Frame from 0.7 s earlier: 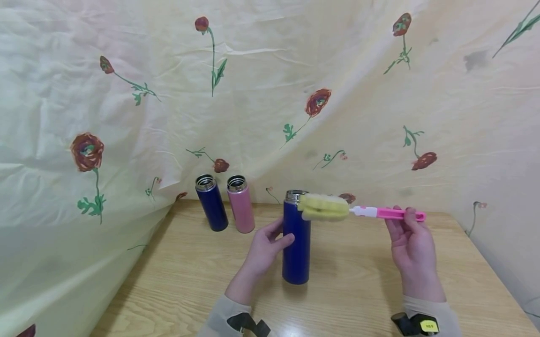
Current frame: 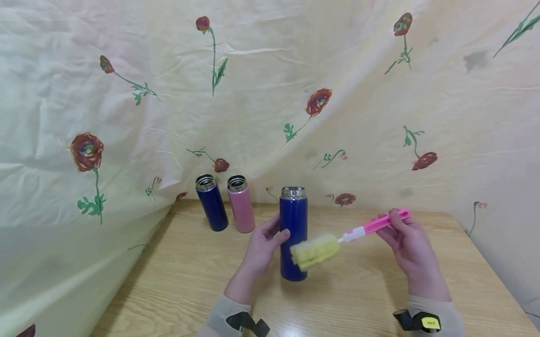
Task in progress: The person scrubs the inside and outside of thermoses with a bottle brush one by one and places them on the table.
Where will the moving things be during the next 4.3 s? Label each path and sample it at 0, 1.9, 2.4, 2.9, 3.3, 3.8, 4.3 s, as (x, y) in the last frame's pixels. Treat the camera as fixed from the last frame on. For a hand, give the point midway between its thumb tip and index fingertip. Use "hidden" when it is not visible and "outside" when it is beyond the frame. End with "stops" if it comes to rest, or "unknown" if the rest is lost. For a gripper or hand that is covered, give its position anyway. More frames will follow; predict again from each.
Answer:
bottle brush with pink handle and yellow sponge: hidden hidden hidden (351, 238) (350, 251) (340, 257) (338, 253)
large dark blue thermos: (294, 235) (295, 236) (296, 239) (290, 233) (289, 231) (282, 221) (284, 220)
left hand: (296, 220) (299, 221) (299, 221) (292, 218) (290, 216) (282, 207) (282, 205)

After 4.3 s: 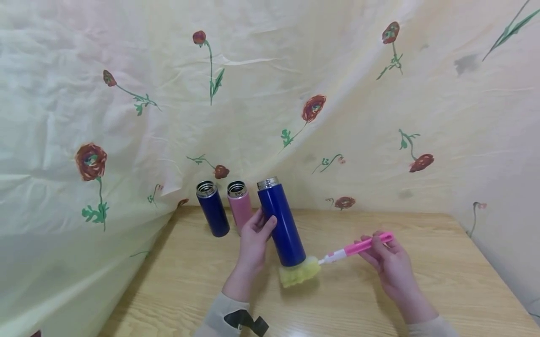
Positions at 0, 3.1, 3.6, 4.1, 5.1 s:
bottle brush with pink handle and yellow sponge: (337, 256) hidden hidden hidden (294, 158)
large dark blue thermos: (282, 224) (355, 223) (344, 204) stops
left hand: (280, 209) (357, 214) (309, 213) (249, 212) (246, 207)

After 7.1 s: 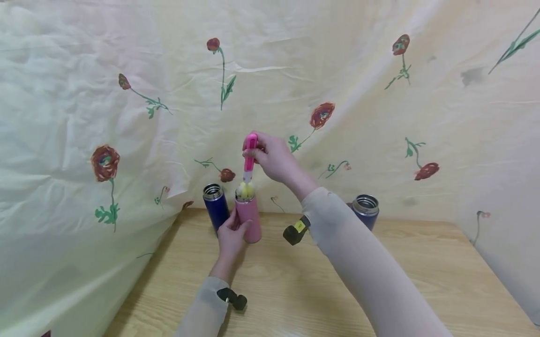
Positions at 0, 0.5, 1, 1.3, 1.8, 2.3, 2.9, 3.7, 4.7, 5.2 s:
bottle brush with pink handle and yellow sponge: (249, 172) (245, 179) (246, 192) (247, 191) (270, 195) (316, 216) (329, 221) (349, 222) (324, 239) (325, 229)
pink thermos: (249, 216) (249, 216) (249, 216) (249, 215) (259, 220) (289, 228) (291, 233) (291, 233) (299, 246) (300, 238)
left hand: (252, 212) (251, 212) (252, 211) (253, 211) (265, 217) (295, 231) (298, 235) (298, 235) (305, 246) (306, 240)
right hand: (254, 152) (249, 158) (248, 183) (250, 182) (277, 185) (335, 203) (363, 206) (397, 204) (348, 234) (349, 215)

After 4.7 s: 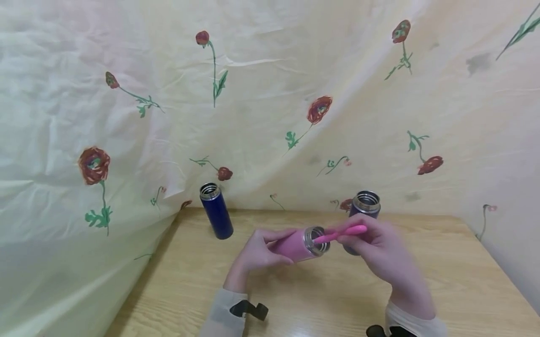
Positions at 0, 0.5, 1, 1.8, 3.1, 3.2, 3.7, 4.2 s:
bottle brush with pink handle and yellow sponge: (322, 240) (323, 228) (335, 225) (345, 228) (321, 228) (322, 227) (336, 225) (350, 231)
right hand: (347, 235) (348, 214) (379, 205) (395, 210) (342, 216) (344, 214) (379, 210) (401, 219)

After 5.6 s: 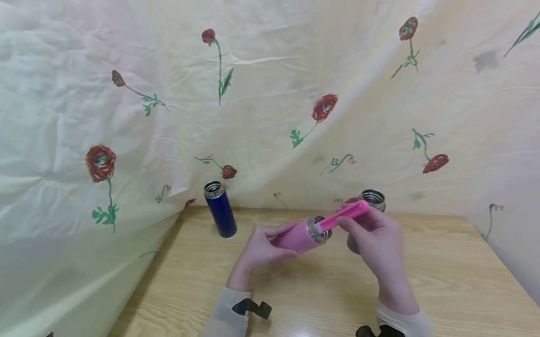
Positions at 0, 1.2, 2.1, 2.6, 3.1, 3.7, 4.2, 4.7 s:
bottle brush with pink handle and yellow sponge: (323, 226) (356, 223) (371, 220) (373, 221) (374, 220) (376, 219) (371, 217) (376, 212)
pink thermos: (301, 236) (293, 236) (291, 234) (292, 235) (284, 232) (284, 234) (287, 237) (291, 235)
left hand: (306, 238) (301, 238) (299, 236) (301, 237) (290, 234) (294, 235) stops
right hand: (349, 211) (409, 205) (432, 201) (436, 202) unknown

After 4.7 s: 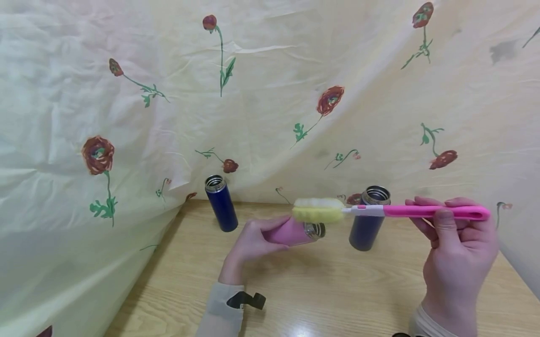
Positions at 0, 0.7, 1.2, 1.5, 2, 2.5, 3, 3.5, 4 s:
bottle brush with pink handle and yellow sponge: (382, 211) (385, 206) (390, 207) (388, 209) (381, 214) (378, 222) (383, 223) (396, 201) (383, 200)
pink thermos: (293, 232) (292, 228) (291, 227) (288, 223) (286, 220) (286, 219) (283, 219) (291, 220) (297, 228)
left hand: (298, 233) (297, 230) (295, 230) (293, 226) (291, 223) (291, 222) (292, 221) (294, 209) (300, 213)
right hand: (451, 203) (453, 202) (456, 200) (453, 200) (438, 202) (434, 207) (454, 208) (468, 204) (450, 205)

